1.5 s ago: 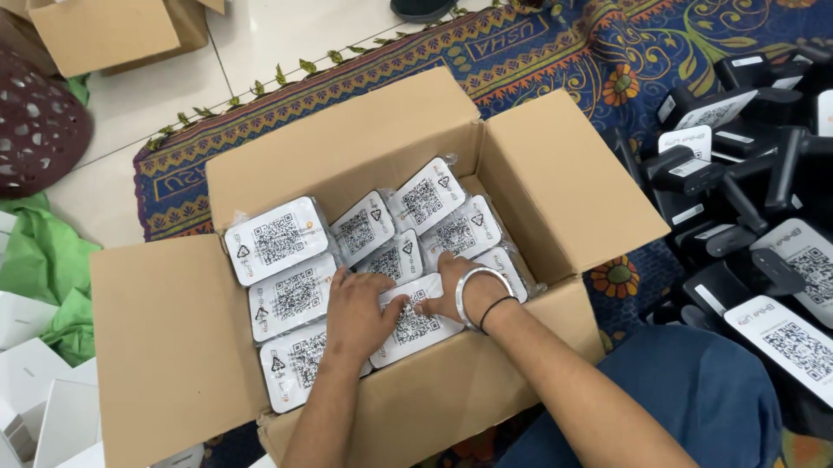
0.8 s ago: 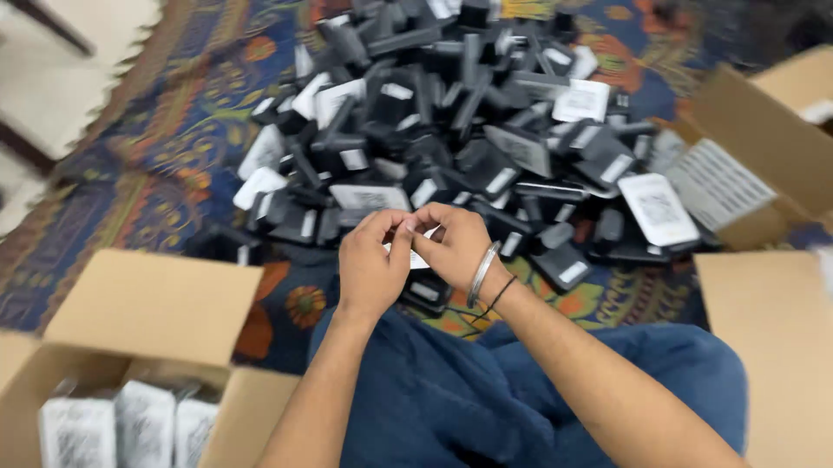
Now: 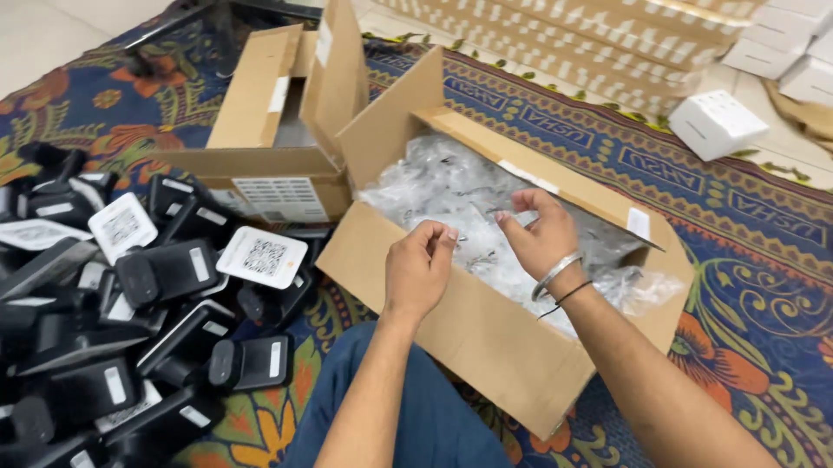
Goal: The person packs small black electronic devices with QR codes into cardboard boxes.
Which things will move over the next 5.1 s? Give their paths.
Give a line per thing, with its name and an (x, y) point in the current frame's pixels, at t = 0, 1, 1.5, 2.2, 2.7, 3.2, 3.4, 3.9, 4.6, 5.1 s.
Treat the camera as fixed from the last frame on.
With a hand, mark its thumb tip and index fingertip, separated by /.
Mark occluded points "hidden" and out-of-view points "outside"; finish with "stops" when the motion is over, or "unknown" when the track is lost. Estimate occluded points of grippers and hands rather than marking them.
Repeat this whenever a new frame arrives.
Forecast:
clear plastic bag: hidden (453, 229) (439, 250) (183, 406) outside (158, 435) (121, 467) outside outside outside
left hand: (451, 230)/(446, 238) (431, 227)/(434, 231) (403, 243)/(412, 244) outside/(81, 415) outside outside outside outside outside outside
right hand: (499, 217)/(516, 202) (508, 190)/(508, 182) (481, 275)/(487, 277) (244, 385)/(251, 377) (205, 425)/(188, 409) (227, 397)/(224, 398) (219, 427)/(213, 427) (199, 431)/(205, 414) outside (168, 445)/(162, 433)

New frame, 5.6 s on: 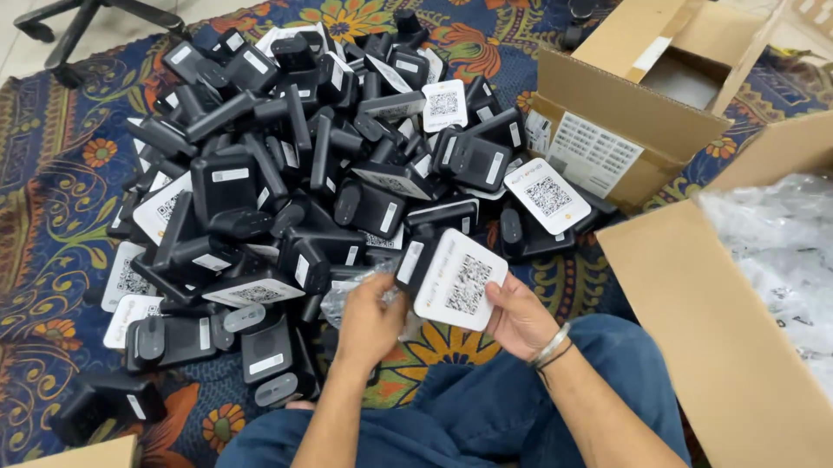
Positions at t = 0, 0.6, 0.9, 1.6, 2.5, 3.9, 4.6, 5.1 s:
black device with white QR code face: (456, 279) (454, 302) (431, 300) (421, 304) (422, 300) (432, 322) (440, 332) (427, 325)
clear plastic bag: (354, 296) (381, 290) (371, 302) (344, 279) (377, 275) (432, 318) (443, 337) (427, 327)
left hand: (406, 295)/(410, 280) (366, 281)/(380, 276) (377, 272)/(387, 275) (409, 285)/(404, 276) (406, 290)/(408, 283) (384, 329)/(378, 320) (429, 352)/(415, 313) (425, 349)/(396, 335)
right hand: (494, 286)/(472, 266) (487, 295)/(463, 278) (470, 291)/(451, 277) (451, 309)/(443, 299) (451, 305)/(460, 291) (478, 292)/(474, 284) (475, 325)/(470, 322) (453, 322)/(437, 305)

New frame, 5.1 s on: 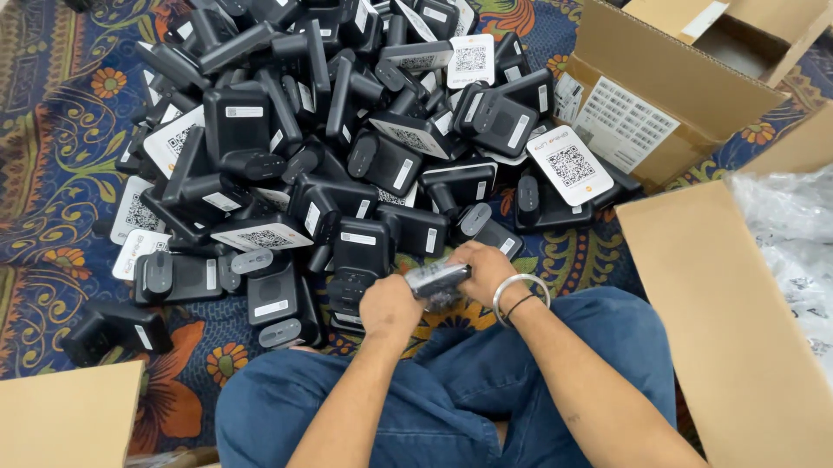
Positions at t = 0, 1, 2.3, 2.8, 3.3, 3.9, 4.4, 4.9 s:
black device with white QR code face: (437, 281) (106, 418) outside outside hidden hidden hidden hidden
clear plastic bag: (437, 283) (97, 405) outside outside hidden hidden hidden hidden
left hand: (431, 305)/(403, 290) (204, 380)/(208, 344) outside (122, 377)/(89, 371) (783, 346)/(725, 336) outside outside (776, 430)/(774, 430)
right hand: (462, 282)/(447, 264) (238, 325)/(232, 305) outside (139, 373)/(142, 342) outside outside outside outside

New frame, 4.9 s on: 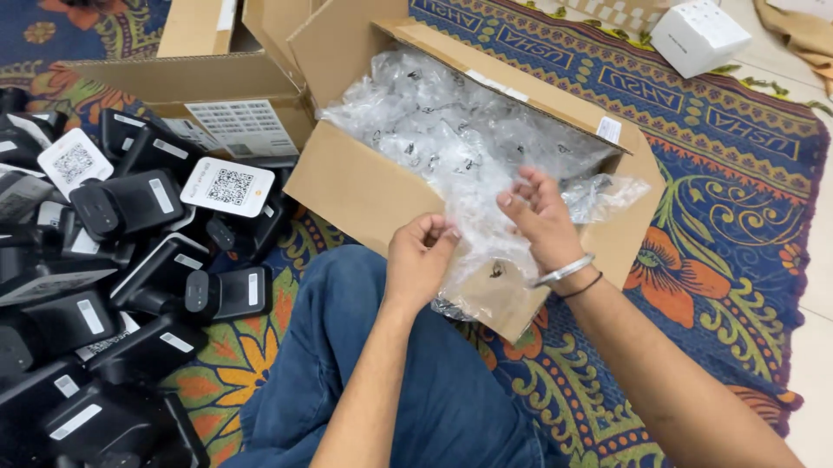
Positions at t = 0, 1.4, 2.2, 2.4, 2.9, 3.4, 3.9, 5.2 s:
black device with white QR code face: hidden hidden (83, 407) (80, 403) (108, 410) (148, 396) (170, 389) (205, 413)
clear plastic bag: (484, 254) outside outside outside outside outside (12, 446) (198, 406)
left hand: (457, 234)/(458, 234) outside outside outside outside outside (74, 424)/(81, 419) (161, 406)/(148, 401)
right hand: (507, 198)/(517, 178) (64, 417)/(54, 411) (123, 405)/(68, 431) (124, 404)/(78, 432) (143, 409)/(112, 434) (174, 375)/(156, 369) (193, 369)/(181, 367) (184, 366)/(196, 356)

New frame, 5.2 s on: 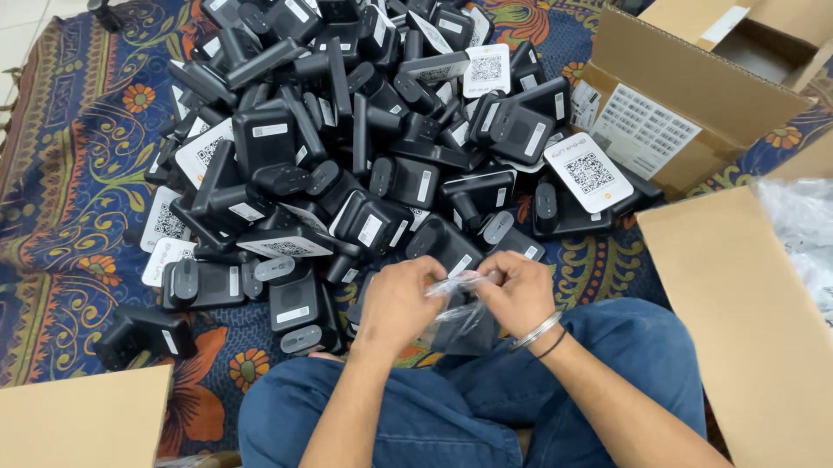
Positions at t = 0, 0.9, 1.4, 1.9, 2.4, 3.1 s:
black device with white QR code face: (461, 322) (468, 307) (458, 314) (340, 308) outside outside
clear plastic bag: (459, 312) (471, 297) (458, 314) (336, 306) outside outside
left hand: (442, 289)/(437, 277) (470, 322)/(438, 295) (462, 335)/(443, 302) (337, 319)/(352, 295) outside outside
right hand: (473, 275)/(484, 276) (513, 251)/(510, 266) (469, 304)/(450, 289) (394, 332)/(369, 302) outside outside

